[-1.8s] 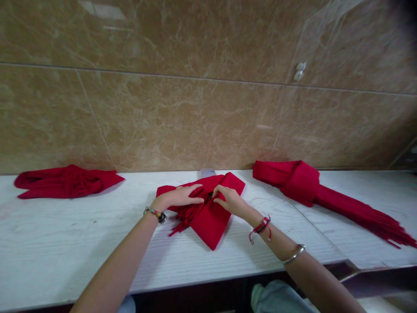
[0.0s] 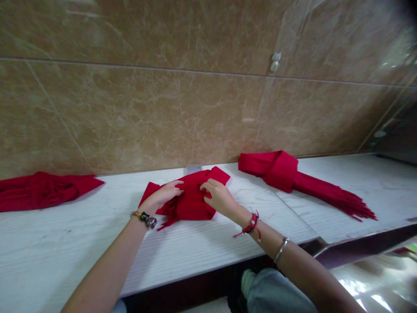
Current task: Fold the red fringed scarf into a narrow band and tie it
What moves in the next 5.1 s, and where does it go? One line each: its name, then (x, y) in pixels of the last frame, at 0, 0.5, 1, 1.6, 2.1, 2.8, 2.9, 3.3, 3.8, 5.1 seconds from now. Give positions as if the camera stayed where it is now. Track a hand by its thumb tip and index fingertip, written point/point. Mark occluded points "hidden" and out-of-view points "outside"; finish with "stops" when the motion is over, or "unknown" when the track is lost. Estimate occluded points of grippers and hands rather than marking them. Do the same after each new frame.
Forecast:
red fringed scarf: (190, 198) (190, 196) (194, 188) (204, 209) (205, 208) (204, 212) (202, 223) (201, 221) stops
left hand: (186, 193)/(188, 184) (183, 191)/(186, 184) (183, 185)/(183, 177) (189, 201)/(191, 192) (178, 191)/(177, 184) (169, 196)/(170, 193) (169, 201)/(170, 198) (167, 198)/(172, 186) (167, 199)/(169, 192) (160, 204)/(162, 192)
right hand: (206, 197)/(199, 193) (207, 199)/(202, 199) (220, 175)/(217, 173) (230, 217)/(218, 203) (261, 218)/(251, 214) (223, 183)/(225, 183) unknown

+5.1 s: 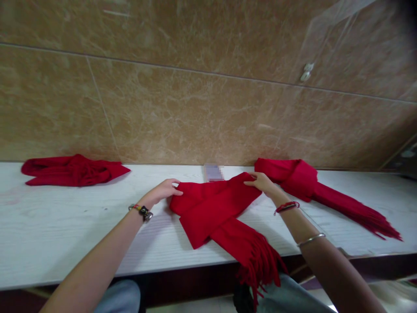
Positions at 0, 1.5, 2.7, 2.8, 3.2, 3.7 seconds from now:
red fringed scarf: (218, 216) (175, 188) (180, 199) (180, 198) (182, 201) (183, 202)
left hand: (184, 195)/(184, 184) (179, 197)/(180, 185) (156, 221)/(164, 195) (155, 220)/(162, 194) (161, 205)/(162, 191) (151, 184)/(146, 178)
right hand: (243, 182)/(241, 177) (200, 206)/(194, 207) (229, 213)/(220, 219) (230, 206)/(221, 212) (239, 222)/(233, 227) (200, 204)/(194, 199)

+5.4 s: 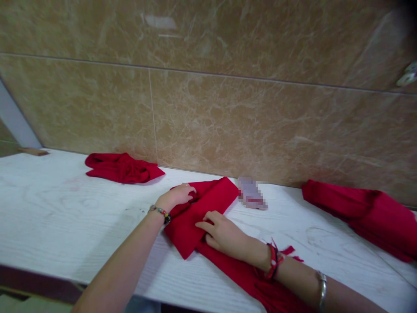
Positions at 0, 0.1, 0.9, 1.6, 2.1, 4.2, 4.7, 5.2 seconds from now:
red fringed scarf: (202, 223) (202, 224) (200, 219) (202, 220) (203, 221) (381, 213) (403, 214) (395, 216)
left hand: (192, 197)/(198, 196) (193, 198)/(197, 190) (167, 190)/(171, 182) (179, 189)/(171, 176) (177, 201)/(178, 193) (336, 192)/(325, 186) (344, 189)/(331, 184) (364, 194)/(328, 180)
right hand: (204, 235)/(195, 225) (207, 234)/(200, 233) (222, 185)/(216, 180) (208, 195)/(209, 182) (229, 170)/(228, 167) (416, 243)/(411, 237) outside outside

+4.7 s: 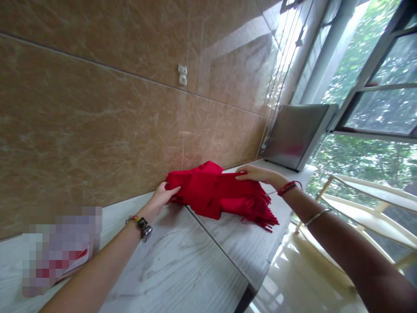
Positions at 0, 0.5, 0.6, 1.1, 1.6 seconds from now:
left hand: (181, 187)/(176, 184) (189, 187)/(174, 181) (194, 194)/(174, 182) (195, 193)/(180, 178) (183, 185)/(169, 173)
right hand: (234, 181)/(233, 183) (241, 186)/(236, 183) (243, 189)/(239, 185) (221, 209)/(217, 185) (209, 184)/(207, 175)

